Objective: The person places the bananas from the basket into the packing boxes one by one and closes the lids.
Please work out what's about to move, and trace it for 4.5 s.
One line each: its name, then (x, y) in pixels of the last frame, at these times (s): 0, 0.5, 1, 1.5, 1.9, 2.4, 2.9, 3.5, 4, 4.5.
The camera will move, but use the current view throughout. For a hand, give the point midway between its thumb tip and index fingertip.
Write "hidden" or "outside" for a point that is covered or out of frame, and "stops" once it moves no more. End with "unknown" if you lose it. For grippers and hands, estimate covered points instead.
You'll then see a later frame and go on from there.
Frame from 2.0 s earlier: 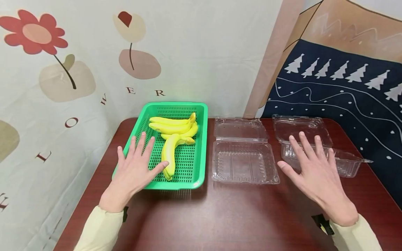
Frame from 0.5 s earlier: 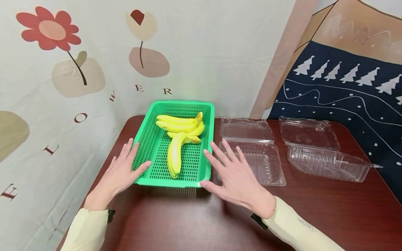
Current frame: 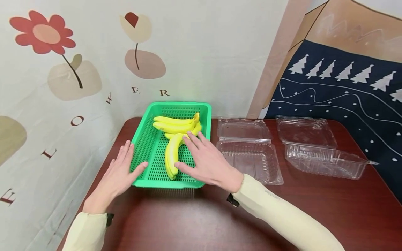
yellow banana bunch: (173, 147) (173, 147) (173, 147) (173, 147) (173, 147) (175, 152) (175, 153) (175, 149) (184, 140) (212, 134)
right hand: (174, 150) (161, 146) (161, 149) (163, 156) (164, 156) (165, 153) (162, 153) (162, 148) (170, 136) (195, 129)

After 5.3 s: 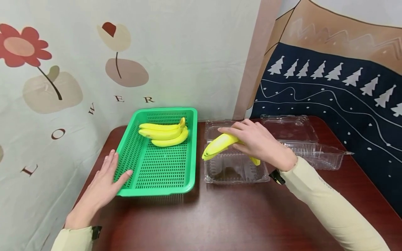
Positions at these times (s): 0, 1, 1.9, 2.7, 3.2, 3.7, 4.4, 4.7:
yellow banana bunch: (227, 142) (232, 153) (231, 155) (232, 154) (233, 154) stops
right hand: (220, 140) (226, 150) (223, 152) (228, 154) (231, 153) (231, 153) (241, 142) (242, 139)

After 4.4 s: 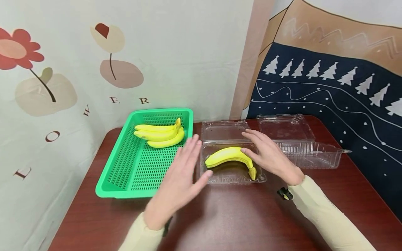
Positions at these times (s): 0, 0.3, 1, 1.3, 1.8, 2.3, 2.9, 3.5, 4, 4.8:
clear plastic clamshell box: (231, 157) (231, 157) (231, 157) (231, 157) (231, 157) (231, 157) (231, 157) (230, 153) (230, 147) (231, 151)
left hand: (200, 157) (223, 156) (206, 147) (201, 148) (208, 140) (203, 136) (201, 135) (197, 134) (192, 129) (190, 129)
right hand: (237, 142) (237, 139) (237, 138) (238, 137) (239, 135) (240, 134) (242, 134) (243, 132) (246, 128) (256, 121)

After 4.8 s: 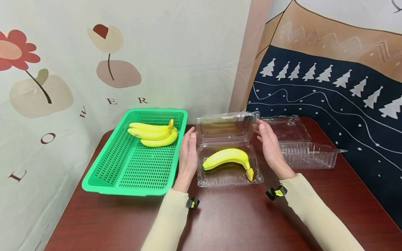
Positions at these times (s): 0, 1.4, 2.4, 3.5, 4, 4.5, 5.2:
clear plastic clamshell box: (229, 153) (229, 164) (229, 164) stops
left hand: (188, 131) (200, 161) (193, 171) (196, 171) (196, 171) (197, 170) (196, 185)
right hand: (253, 122) (251, 157) (254, 165) (251, 169) (254, 173) (255, 183) (254, 184)

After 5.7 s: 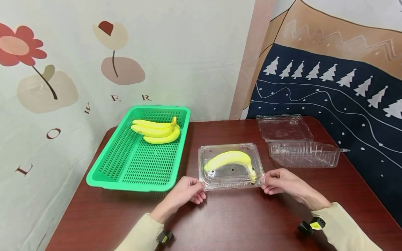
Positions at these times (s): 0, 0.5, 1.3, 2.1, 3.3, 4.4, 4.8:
yellow banana bunch: (231, 158) (231, 158) (231, 158) (231, 158) (231, 158) (222, 143) (222, 137)
clear plastic clamshell box: (231, 167) (231, 165) (228, 161) (227, 161) (225, 160) (222, 149) (221, 143)
left hand: (199, 191) (198, 190) (198, 183) (196, 183) (201, 165) (204, 154) (204, 147)
right hand: (256, 183) (256, 187) (254, 182) (253, 182) (244, 157) (238, 146) (237, 138)

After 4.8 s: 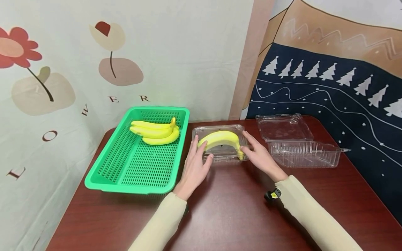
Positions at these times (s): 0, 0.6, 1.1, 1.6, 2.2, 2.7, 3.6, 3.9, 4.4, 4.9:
left hand: (203, 148) (204, 146) (206, 147) (211, 152) (204, 154) (188, 152) (169, 153) (165, 153) (157, 155) (154, 157)
right hand: (237, 139) (237, 136) (238, 138) (240, 141) (251, 143) (270, 139) (311, 128) (308, 139) (300, 156) (292, 165)

